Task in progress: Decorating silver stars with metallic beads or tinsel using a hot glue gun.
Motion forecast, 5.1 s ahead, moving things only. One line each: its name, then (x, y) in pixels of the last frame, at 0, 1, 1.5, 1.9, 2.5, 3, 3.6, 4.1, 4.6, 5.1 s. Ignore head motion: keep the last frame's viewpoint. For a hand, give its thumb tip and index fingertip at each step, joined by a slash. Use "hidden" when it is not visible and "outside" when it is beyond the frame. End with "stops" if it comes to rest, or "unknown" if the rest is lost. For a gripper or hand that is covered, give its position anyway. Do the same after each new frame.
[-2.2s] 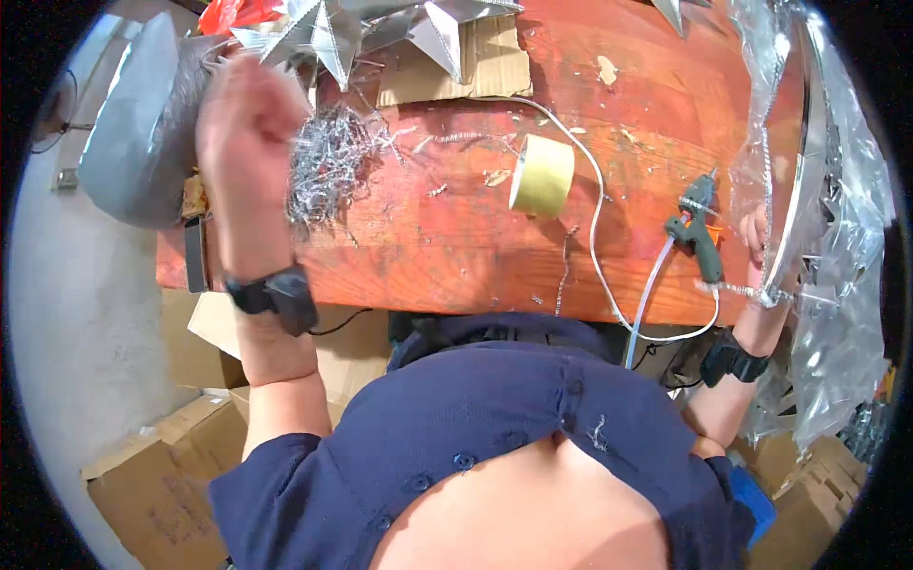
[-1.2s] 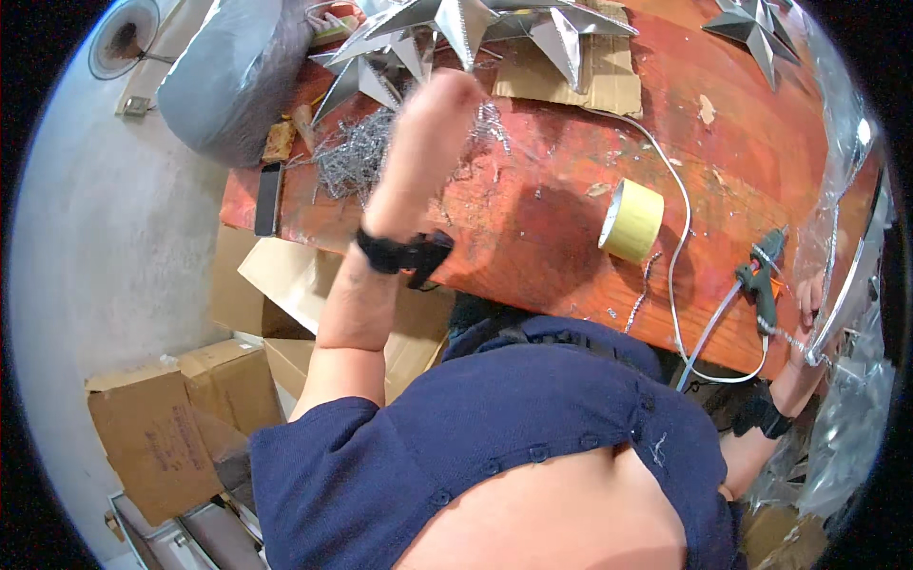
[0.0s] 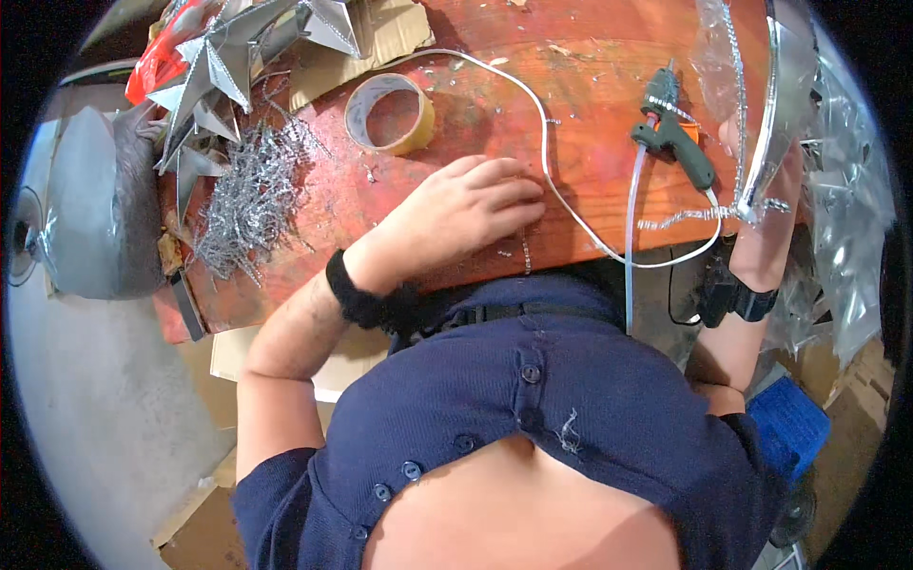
large silver star: (770, 100) (841, 221) (829, 218) (466, 14) (390, 79) (418, 75) (409, 81) (423, 82) (428, 78) (429, 77)
dark green hot glue gun: (668, 128) (668, 128) (668, 128) (668, 128) (668, 128) (741, 66) (549, 121) (566, 140) (559, 150) (563, 162)
short silver bead strand: (525, 245) (490, 191) (672, 67) (646, 87) (601, 122) (560, 155) stops
left hand: (506, 228)/(532, 210) (511, 151)/(510, 148) (702, 98)/(700, 69) (228, 171)/(250, 128) (372, 138)/(378, 115) (409, 141)/(412, 125) (390, 142)/(411, 117) (393, 147)/(417, 139) (401, 151)/(418, 142) (397, 149)/(414, 133)
right hand: (756, 123)/(754, 95) (813, 259)/(817, 234) (801, 274)/(808, 223) (532, 129)/(559, 71) (681, 145)/(698, 93) (728, 102)/(727, 72) (624, 149)/(574, 96) (633, 239)/(571, 143) (612, 240)/(570, 152) (610, 268)/(572, 158)

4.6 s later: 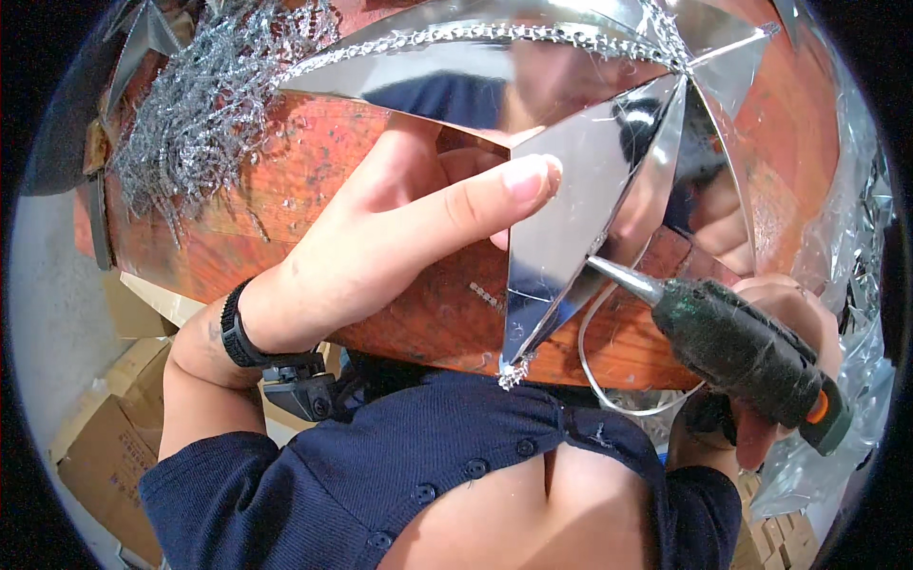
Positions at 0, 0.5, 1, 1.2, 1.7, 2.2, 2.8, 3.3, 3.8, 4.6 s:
dark green hot glue gun: (739, 351) (730, 363) (718, 379) (816, 308) (806, 281) (806, 267) (790, 286) (799, 272) (801, 268) (813, 244)
left hand: (548, 186)/(538, 153) (540, 175)/(538, 133) (531, 175)/(528, 127) (548, 177)/(549, 130) (548, 177)/(537, 153) (531, 169)/(528, 134) (536, 177)/(536, 133) (548, 176)/(538, 140) (543, 185)/(538, 160) (492, 344)/(508, 256)
right hand: (714, 477)/(721, 322) (690, 491)/(720, 332) (707, 479)/(706, 334) (777, 511)/(830, 338) (800, 463)/(833, 304) (800, 442)/(822, 300) (801, 425)/(818, 307) (808, 406)/(818, 303) (809, 384)/(811, 301) (791, 281)/(812, 243)

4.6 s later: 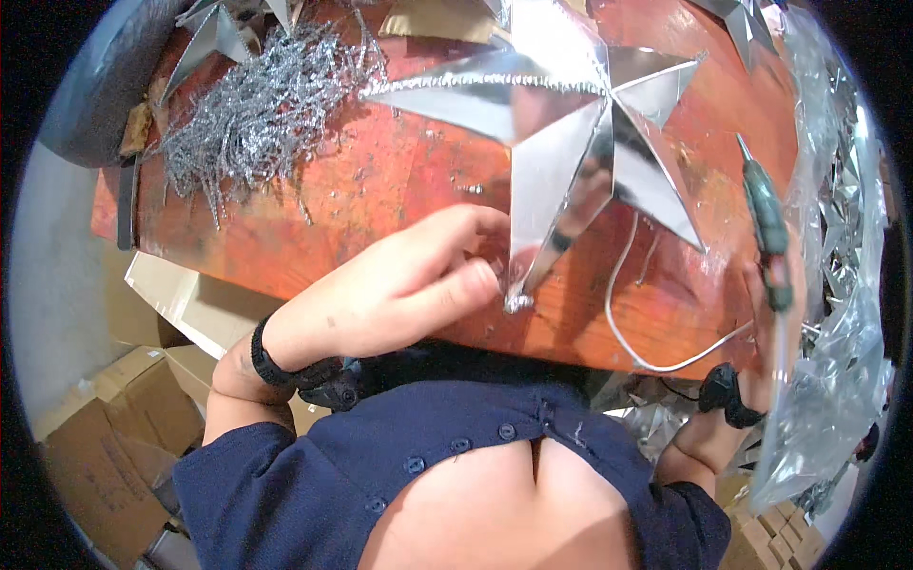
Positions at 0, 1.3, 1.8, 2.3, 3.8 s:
dark green hot glue gun: (767, 228) (705, 238) stops
left hand: (498, 279)/(506, 235) (533, 323)/(529, 239) (521, 315)/(508, 258) (525, 307)/(504, 269) (562, 221)/(590, 48)
right hand: (749, 258)/(765, 226) (653, 220)/(629, 208) (637, 272)/(635, 246) (603, 172)/(588, 146) (614, 165)/(626, 142)

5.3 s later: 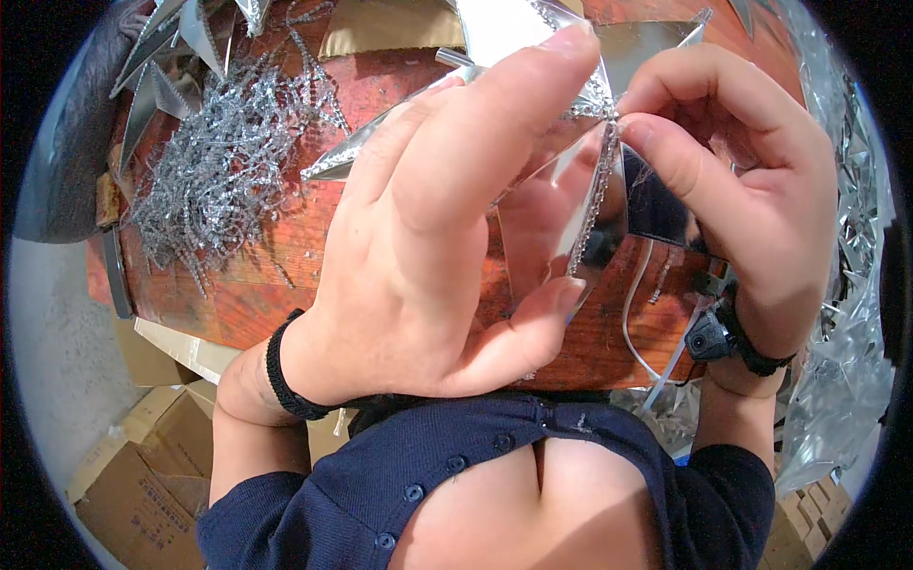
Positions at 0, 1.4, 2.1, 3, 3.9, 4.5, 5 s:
large silver star: (606, 125) (604, 124) (621, 117) (585, 116) (583, 131) (592, 126) (591, 125)
dark green hot glue gun: (724, 250) (724, 250) (724, 250) (740, 304) (724, 315) (739, 287) (723, 365)
left hand: (567, 277)/outside (508, 260)/(536, 185) (539, 186)/(655, 16) (457, 113)/outside (462, 118)/outside (418, 77)/outside (436, 68)/outside
right hand: (636, 136)/(635, 106) (594, 70)/(588, 42) (712, 299)/(742, 225) (742, 358)/(739, 281) (690, 456)/(719, 289) (699, 472)/(716, 319) (701, 460)/(707, 320)

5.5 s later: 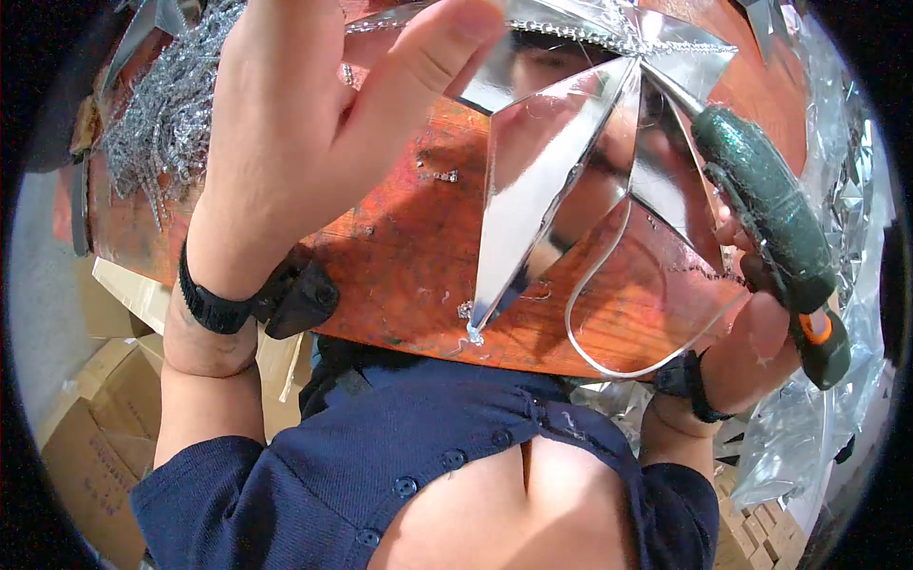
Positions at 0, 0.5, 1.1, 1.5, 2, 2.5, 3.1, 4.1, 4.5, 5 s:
large silver star: (625, 71) (619, 66) (632, 63) (630, 80) (626, 98) (641, 92) (637, 74) (634, 65) (617, 57) (633, 56)
dark green hot glue gun: (770, 221) (767, 219) (831, 365) (731, 258) (725, 316) stops
right hand: (689, 404)/(731, 257) (718, 356)/(745, 246) (796, 402)/(821, 319) (741, 304)/(759, 269) (473, 372)/(494, 367) (585, 395)/(623, 378) (639, 474)/(647, 465) (652, 179)/(678, 152) (667, 143)/(690, 125) (647, 113)/(684, 98)

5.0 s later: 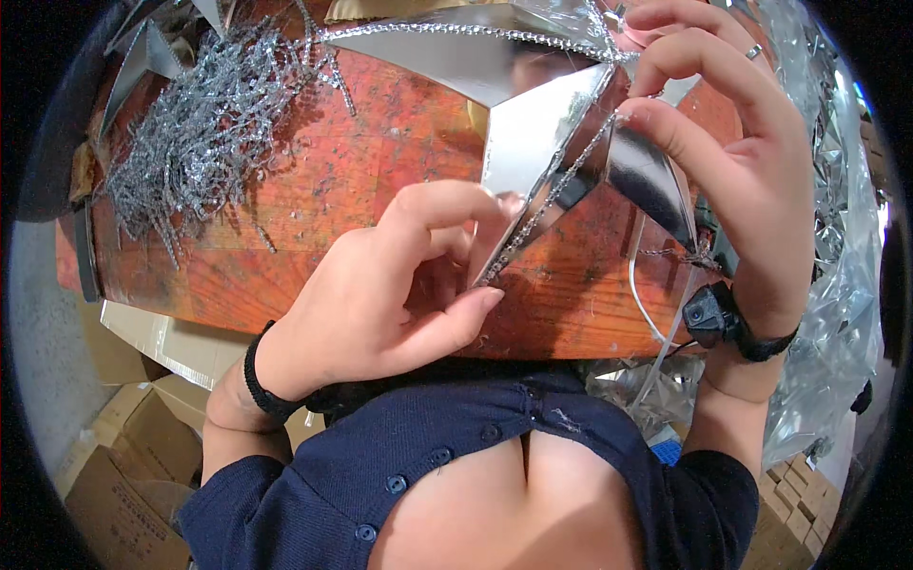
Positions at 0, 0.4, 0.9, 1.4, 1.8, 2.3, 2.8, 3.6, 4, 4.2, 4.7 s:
large silver star: (599, 71) (596, 75) (611, 79) (608, 91) (604, 90) (601, 82) (596, 83) (595, 91) (598, 91) (589, 90) (586, 88)
left hand: (494, 295)/(483, 242) (474, 288)/(473, 211) (503, 285)/(539, 243) (521, 325)/(541, 251) (524, 336)/(537, 241) (547, 303)/(570, 223) (522, 337)/(530, 199) (518, 341)/(550, 169) (538, 342)/(551, 174) (531, 349)/(549, 170) (512, 352)/(554, 167)
right hand: (617, 117)/(646, 99) (609, 116)/(638, 99) (630, 128)/(654, 108) (633, 138)/(653, 119) (632, 136)/(650, 113) (634, 139)/(646, 116) (635, 134)/(644, 112) (636, 126)/(641, 103) (637, 114)/(640, 95) (630, 111)/(630, 92) (626, 98)/(634, 76)

